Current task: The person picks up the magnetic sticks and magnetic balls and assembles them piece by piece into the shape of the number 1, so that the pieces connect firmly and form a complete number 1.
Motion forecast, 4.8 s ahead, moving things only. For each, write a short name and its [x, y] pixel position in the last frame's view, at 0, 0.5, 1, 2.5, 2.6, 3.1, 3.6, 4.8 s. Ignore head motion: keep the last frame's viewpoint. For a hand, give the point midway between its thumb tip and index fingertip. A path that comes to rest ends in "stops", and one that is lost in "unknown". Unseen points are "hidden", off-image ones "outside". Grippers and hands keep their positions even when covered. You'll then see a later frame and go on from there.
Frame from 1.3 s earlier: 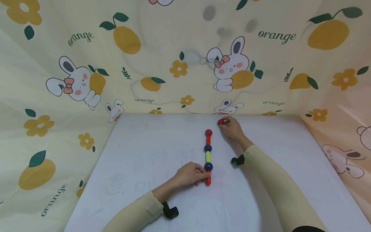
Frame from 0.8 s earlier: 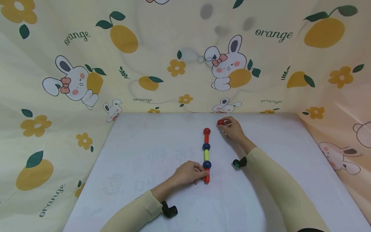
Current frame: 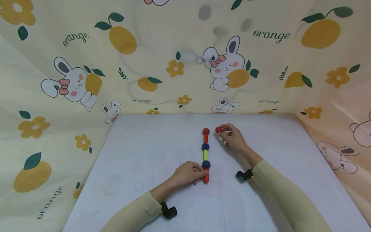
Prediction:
red magnetic ball: [219, 130] [218, 135] [217, 142] [214, 170] [213, 172] [212, 179] [212, 182] [208, 186]
right hand: [222, 130] [222, 136] [221, 143] [218, 173] [218, 174] [216, 181] [217, 185] [212, 187]

